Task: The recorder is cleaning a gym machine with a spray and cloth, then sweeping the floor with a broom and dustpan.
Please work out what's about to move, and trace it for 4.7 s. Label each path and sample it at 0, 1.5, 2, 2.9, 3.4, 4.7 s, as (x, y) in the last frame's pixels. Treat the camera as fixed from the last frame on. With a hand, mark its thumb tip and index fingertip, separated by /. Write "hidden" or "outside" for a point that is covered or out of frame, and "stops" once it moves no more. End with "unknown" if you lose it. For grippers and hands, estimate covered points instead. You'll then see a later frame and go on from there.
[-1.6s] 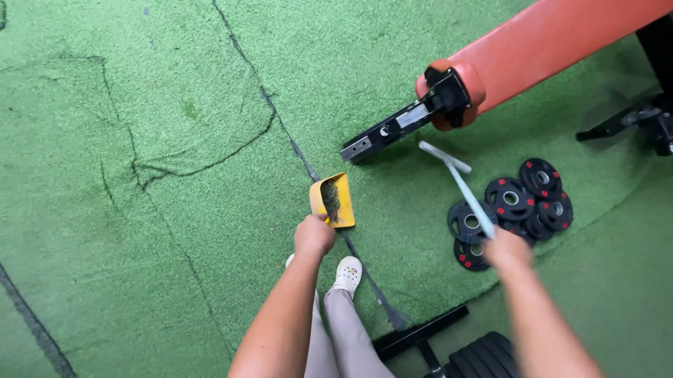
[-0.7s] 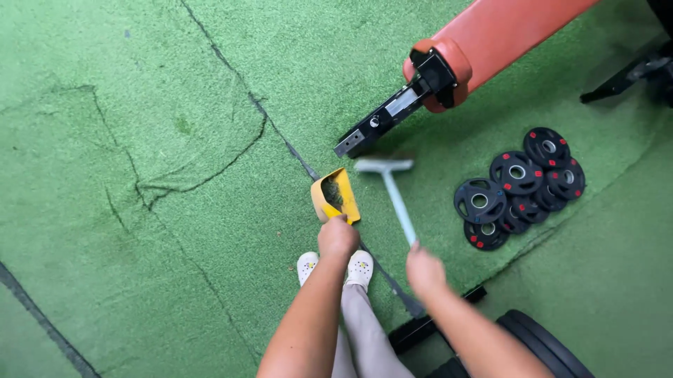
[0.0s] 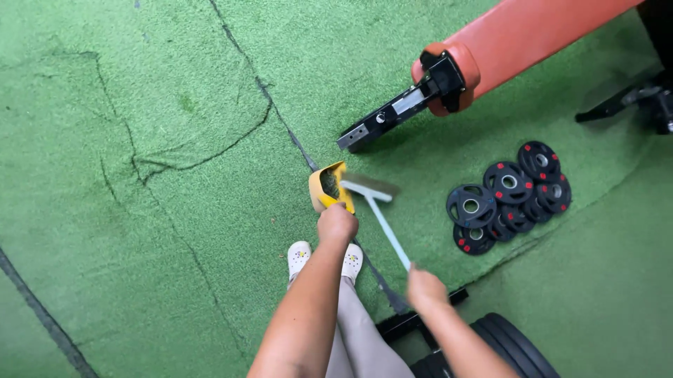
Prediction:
yellow long-handled dustpan: (331, 189) (324, 189) (331, 190) (338, 190) (339, 193) (176, 195)
broom with light blue handle: (386, 228) (429, 209) (395, 231) (414, 228) (404, 216) (307, 147)
left hand: (346, 215)/(346, 208) (344, 214)/(346, 208) (342, 215)/(342, 209) (334, 214)/(336, 202) (333, 220)/(336, 209) (120, 262)/(127, 245)
right hand: (414, 272)/(417, 275) (491, 277)/(494, 263) (429, 282)/(426, 272) (466, 295)/(470, 283) (417, 268)/(420, 264) (353, 195)/(362, 180)

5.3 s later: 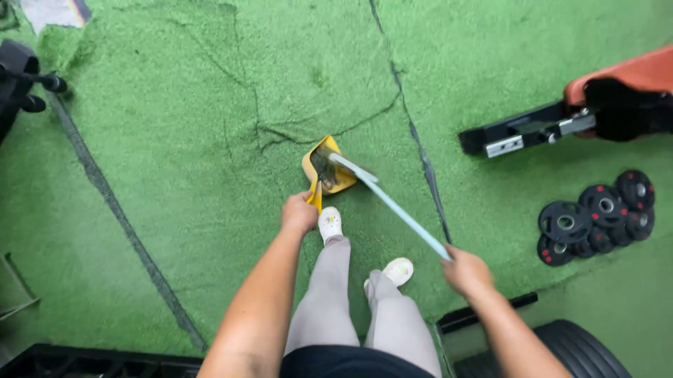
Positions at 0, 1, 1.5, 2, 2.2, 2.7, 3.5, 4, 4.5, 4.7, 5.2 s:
yellow long-handled dustpan: (327, 169) (324, 167) (324, 175) (330, 188) (328, 190) (332, 190) (331, 189) (325, 192) (300, 177) (274, 163) (202, 94)
broom with light blue handle: (397, 209) (438, 160) (433, 195) (384, 212) (424, 220) (397, 185) (388, 204) (413, 193) (391, 224) (391, 183) (336, 93)
left hand: (310, 211)/(311, 191) (327, 205)/(327, 191) (320, 206)/(323, 189) (311, 214)/(313, 195) (312, 210)/(311, 192) (307, 214)/(308, 197) (305, 220)/(305, 201) (312, 214)/(313, 197) (250, 229)/(255, 214) (188, 226)/(198, 209) (152, 146)/(165, 128)
right hand: (445, 261)/(445, 243) (454, 210)/(455, 210) (477, 251)/(483, 240) (415, 256)/(414, 244) (476, 283)/(481, 268) (407, 228)/(409, 234) (418, 253)/(419, 249) (423, 232)/(425, 235) (421, 305)/(431, 290) (416, 261)/(425, 250) (352, 158)/(362, 161)

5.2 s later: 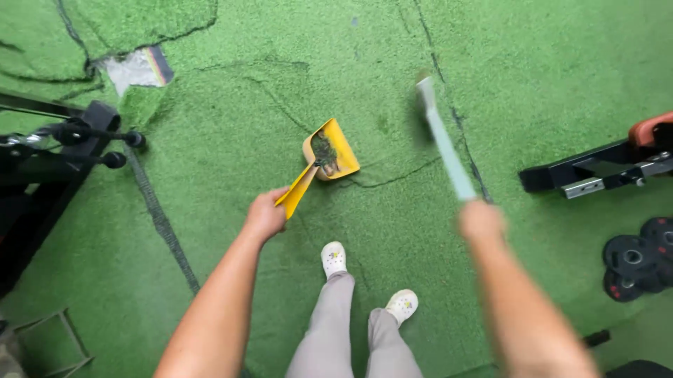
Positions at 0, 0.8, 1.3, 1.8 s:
yellow long-handled dustpan: (328, 153) (333, 136) (335, 134) (344, 96)
broom with light blue handle: (445, 145) (385, 171) (488, 145) (436, 134)
left hand: (282, 206)/(290, 188) (347, 153)/(343, 148) (293, 163)/(299, 143) (342, 113)/(338, 109)
right hand: (469, 208)/(474, 209) (416, 228)/(417, 216) (539, 207)/(548, 193) (491, 184)/(493, 173)

